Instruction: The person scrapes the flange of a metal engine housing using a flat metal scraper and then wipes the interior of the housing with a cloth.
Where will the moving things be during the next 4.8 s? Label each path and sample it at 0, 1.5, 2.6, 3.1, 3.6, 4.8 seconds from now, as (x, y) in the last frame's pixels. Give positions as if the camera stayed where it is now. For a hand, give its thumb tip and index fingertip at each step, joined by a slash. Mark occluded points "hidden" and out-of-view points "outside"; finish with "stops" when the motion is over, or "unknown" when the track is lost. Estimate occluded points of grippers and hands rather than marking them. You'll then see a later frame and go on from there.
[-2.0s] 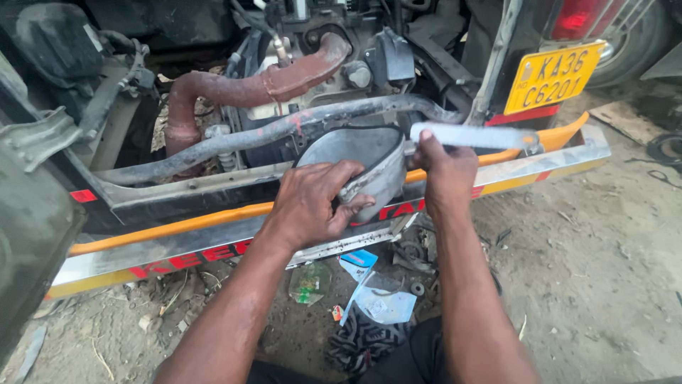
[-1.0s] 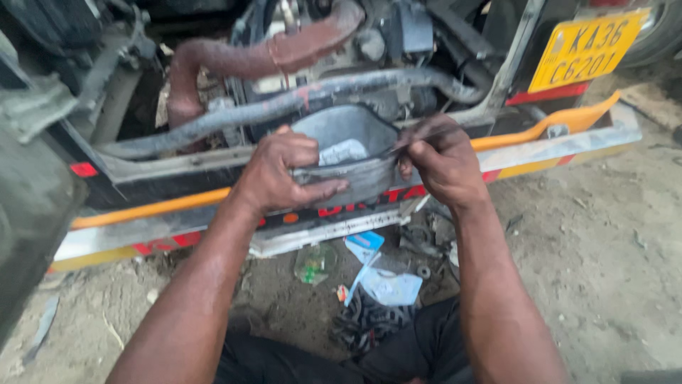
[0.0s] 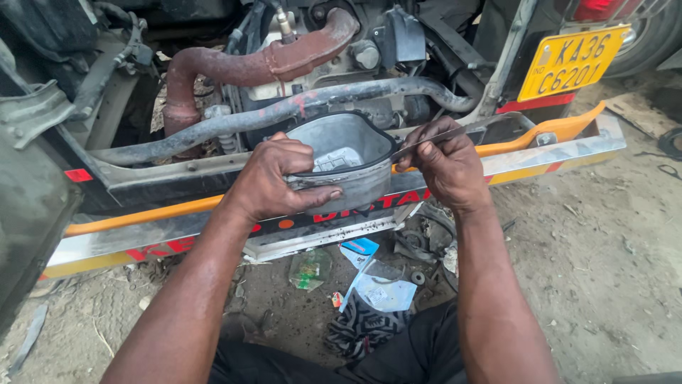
grey metal engine housing: (343, 160) (342, 153) (368, 147) stops
flat metal scraper blade: (448, 134) (441, 161) (464, 177) (465, 183) (461, 180) (471, 171)
left hand: (334, 195)/(288, 182) (342, 187)/(299, 182) (361, 193)/(370, 164) (364, 192)/(373, 160) (360, 189)/(374, 159) (359, 192)/(375, 165)
right hand: (423, 145)/(425, 141) (406, 161)/(405, 157) (420, 167)/(416, 167) (422, 174)/(421, 170) (417, 176)/(417, 173) (413, 170)/(409, 169)

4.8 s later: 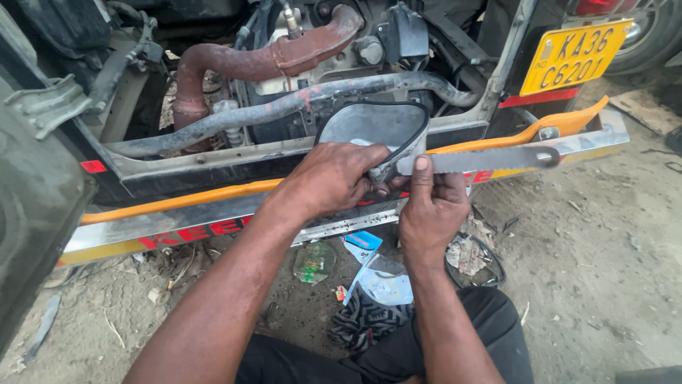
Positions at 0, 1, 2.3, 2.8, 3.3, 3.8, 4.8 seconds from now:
flat metal scraper blade: (477, 161) (456, 142) (398, 165) (426, 157) (419, 157) (418, 159) (420, 168)
left hand: (365, 183)/(382, 156) (363, 178)/(383, 152) (365, 187)/(373, 166) (354, 182)/(376, 158) (350, 184)/(372, 161) (352, 184)/(369, 163) (352, 183)/(377, 157)
right hand: (420, 160)/(416, 160) (411, 160)/(408, 163) (380, 175)/(376, 178) (393, 164)/(386, 161) (394, 161)/(386, 161) (387, 167)/(391, 164) (381, 175)/(378, 171)

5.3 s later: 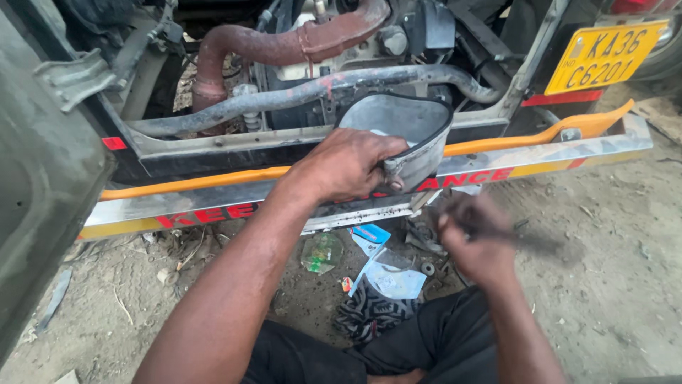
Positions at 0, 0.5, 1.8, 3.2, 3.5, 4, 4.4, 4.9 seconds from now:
grey metal engine housing: (401, 137) (402, 135) (396, 129) (404, 138) (389, 144) (372, 140) (372, 139) (370, 134)
flat metal scraper blade: (511, 237) (461, 294) (441, 141) (514, 141) (523, 145) (465, 144) (452, 143) (423, 152)
left hand: (384, 176)/(401, 156) (392, 178)/(409, 152) (377, 177)/(408, 147) (377, 180)/(408, 152) (354, 193)/(374, 153) (389, 177)/(386, 152) stops
right hand: (442, 217)/(453, 215) (459, 316)/(474, 310) (420, 152)/(418, 148) (481, 133)/(473, 137) (471, 149)/(471, 143) (433, 158)/(432, 153) (428, 151)/(425, 148) (423, 161)/(423, 153)

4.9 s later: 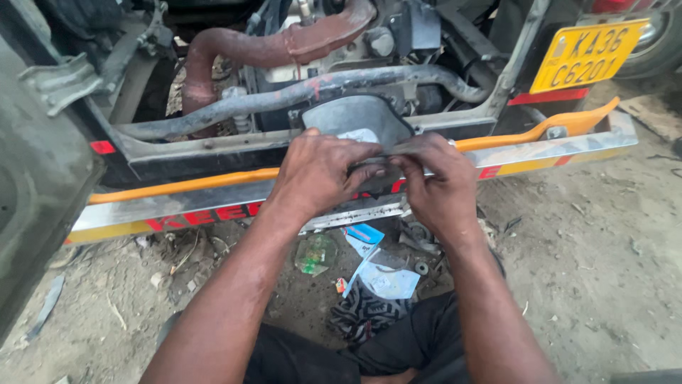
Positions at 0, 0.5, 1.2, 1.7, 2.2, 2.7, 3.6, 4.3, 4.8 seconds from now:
grey metal engine housing: (358, 134) (361, 138) (363, 135) (362, 137) (369, 132) (372, 132) (366, 138) stops
flat metal scraper blade: (410, 150) (458, 197) (443, 202) (454, 204) (464, 205) (483, 95) (463, 145) (461, 111) (426, 140)
black and grey patterned cloth: (370, 314) (370, 314) (370, 314) (363, 315) (401, 234) (394, 214) (400, 211) (416, 193) (405, 207)
left hand: (381, 176)/(379, 153) (386, 174)/(380, 150) (383, 180)/(382, 155) (368, 197)/(373, 136) (387, 180)/(386, 153) (383, 172)/(381, 158) (365, 168)/(360, 150) stops
right hand: (411, 160)/(410, 152) (411, 171)/(423, 163) (401, 189)/(407, 186) (381, 310)/(391, 297) (433, 211)/(431, 207) (458, 113)/(451, 119) (425, 138)/(436, 141) (426, 137)/(441, 129) (416, 159)/(428, 159)

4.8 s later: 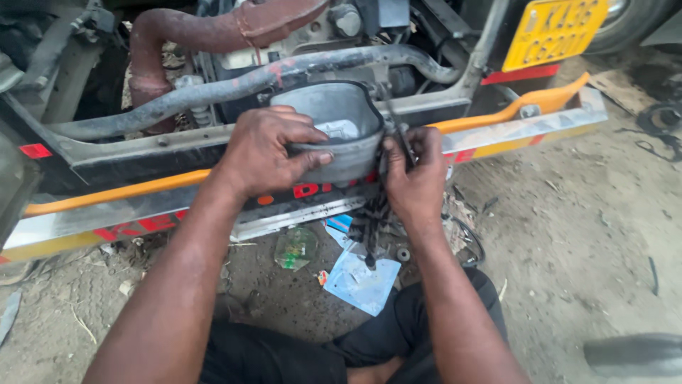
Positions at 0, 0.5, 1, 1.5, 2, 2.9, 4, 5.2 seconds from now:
grey metal engine housing: (332, 130) (335, 132) (334, 132) (332, 132) (336, 132) (334, 130) (335, 139) (304, 134)
flat metal scraper blade: (396, 128) (414, 124) (424, 147) (418, 167) (422, 159) hidden (428, 174) hidden
black and grey patterned cloth: (375, 203) (384, 199) (377, 204) (383, 214) (375, 219) (377, 185) (378, 202) (336, 216)
left hand: (327, 162)/(322, 145) (328, 165)/(325, 145) (327, 166)/(322, 148) (326, 163)/(322, 141) (326, 165)/(322, 145) (323, 166)/(320, 145) (298, 175)/(318, 156) (334, 193)/(335, 155)
right hand: (387, 149)/(400, 148) (395, 130)/(404, 113) (399, 143)/(406, 121) (405, 158)/(421, 139) (403, 151)/(406, 150) (396, 163)/(397, 128) (397, 164)/(396, 154) (374, 176)/(371, 177)

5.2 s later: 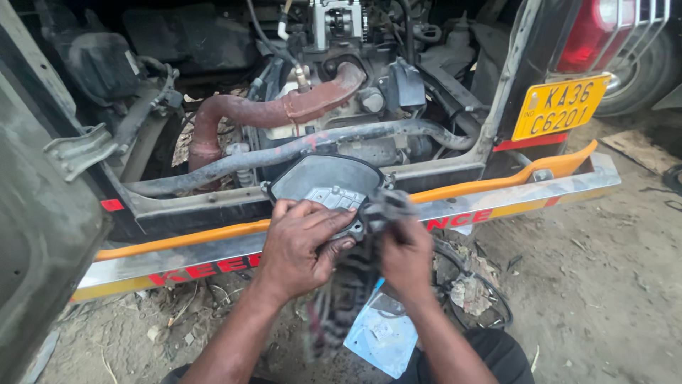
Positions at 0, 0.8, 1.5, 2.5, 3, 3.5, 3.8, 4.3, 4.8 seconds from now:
flat metal scraper blade: hidden (372, 281) (411, 295) (467, 205) (392, 164) (388, 156) (373, 169) (378, 161) (373, 154)
black and grey patterned cloth: (354, 267) (362, 302) (408, 328) (382, 343) stops
left hand: (352, 244)/(353, 211) (342, 247)/(345, 212) (350, 246)/(342, 214) (317, 192)/(301, 188) (323, 196)/(306, 195) (326, 194)/(302, 196) (327, 195)/(303, 196) (325, 195)/(301, 196) (324, 195)/(297, 199)
right hand: (388, 230)/(386, 231) (362, 292)/(361, 303) (432, 317)/(415, 276) (449, 211)/(463, 195) (386, 178)/(391, 168) (375, 178)/(384, 175) (370, 180)/(377, 175) (361, 183)/(366, 174) (356, 182)/(357, 172)

